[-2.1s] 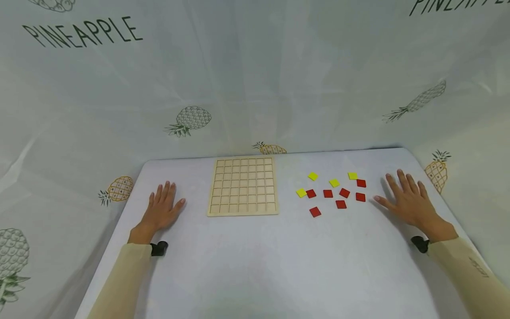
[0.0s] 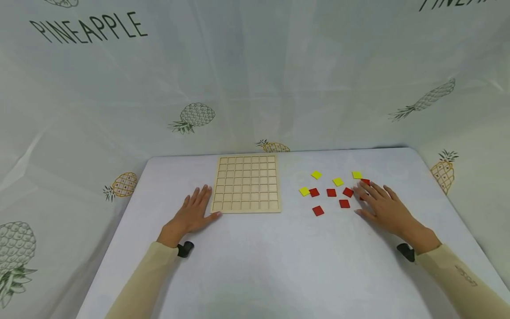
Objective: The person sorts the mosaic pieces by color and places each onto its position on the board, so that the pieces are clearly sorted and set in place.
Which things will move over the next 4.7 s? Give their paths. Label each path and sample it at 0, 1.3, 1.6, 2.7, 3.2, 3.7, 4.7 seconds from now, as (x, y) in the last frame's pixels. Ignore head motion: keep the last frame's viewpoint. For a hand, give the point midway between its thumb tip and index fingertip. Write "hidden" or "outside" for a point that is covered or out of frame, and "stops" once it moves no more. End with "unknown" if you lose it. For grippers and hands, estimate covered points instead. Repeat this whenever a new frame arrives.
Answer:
red square mosaic tile: hidden (364, 197) (364, 200) (341, 190) (308, 187) (274, 188) (235, 183)
right hand: (362, 204) (369, 205) (370, 207) (346, 196) (313, 190) (276, 190) (235, 185)

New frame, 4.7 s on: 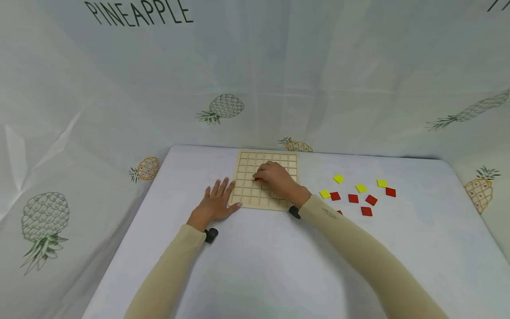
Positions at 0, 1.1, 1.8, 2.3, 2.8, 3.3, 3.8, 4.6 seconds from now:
red square mosaic tile: (257, 179) (240, 172) stops
right hand: (256, 181) (238, 176) (241, 181) (256, 190) (278, 199) (306, 208) (326, 217) (344, 221)

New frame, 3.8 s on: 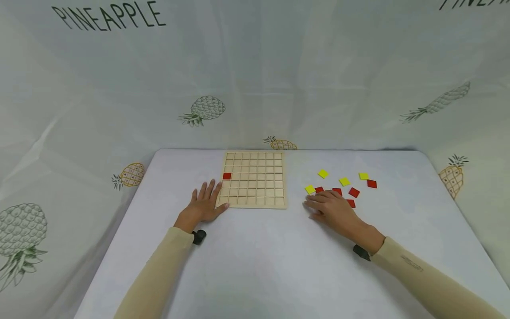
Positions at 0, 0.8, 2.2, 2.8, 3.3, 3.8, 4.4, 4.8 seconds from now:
red square mosaic tile: hidden (321, 211) (286, 197) (264, 186) (251, 180) (242, 174) (239, 173) (236, 174)
right hand: (311, 212) (328, 215) (290, 202) (265, 189) (249, 181) (240, 176) (239, 174) (235, 176)

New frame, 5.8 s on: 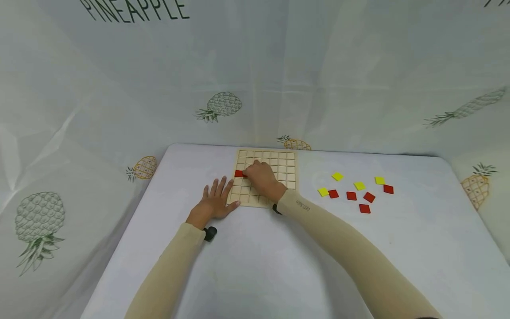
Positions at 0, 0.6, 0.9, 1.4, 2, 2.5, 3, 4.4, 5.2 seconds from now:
red square mosaic tile: (333, 194) (333, 194) (333, 194) hidden hidden (333, 195) (333, 198) (318, 193) (281, 182)
right hand: (249, 178) (256, 183) (273, 187) (304, 193) (333, 198) (338, 202) (338, 203) (321, 196) (281, 185)

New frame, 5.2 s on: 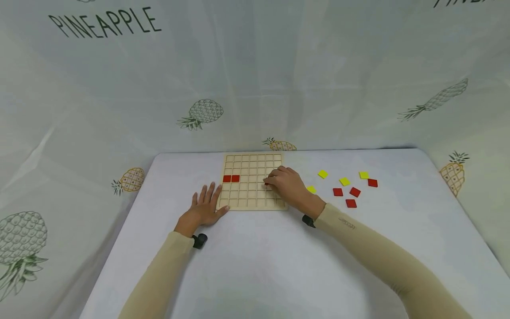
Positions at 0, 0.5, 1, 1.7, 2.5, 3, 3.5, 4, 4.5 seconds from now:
red square mosaic tile: (267, 183) (251, 179) (245, 176) stops
right hand: (267, 186) (250, 180) (244, 178) (242, 180) (257, 186) (283, 187) (310, 192) (332, 194) (341, 198)

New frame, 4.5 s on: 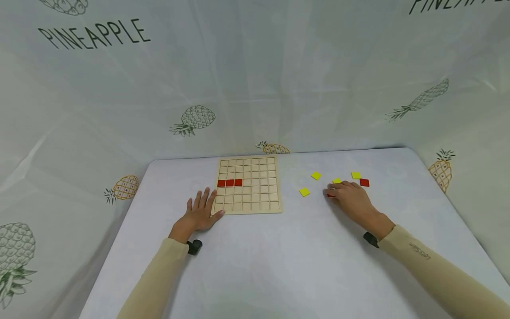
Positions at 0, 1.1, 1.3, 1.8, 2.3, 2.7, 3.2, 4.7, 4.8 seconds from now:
red square mosaic tile: (330, 195) (322, 194) (315, 190) (296, 186) (272, 183) (257, 181) (248, 180) stops
right hand: (333, 198) (328, 197) (321, 193) (299, 188) (273, 184) (257, 183) (248, 182) (252, 188) (252, 189)

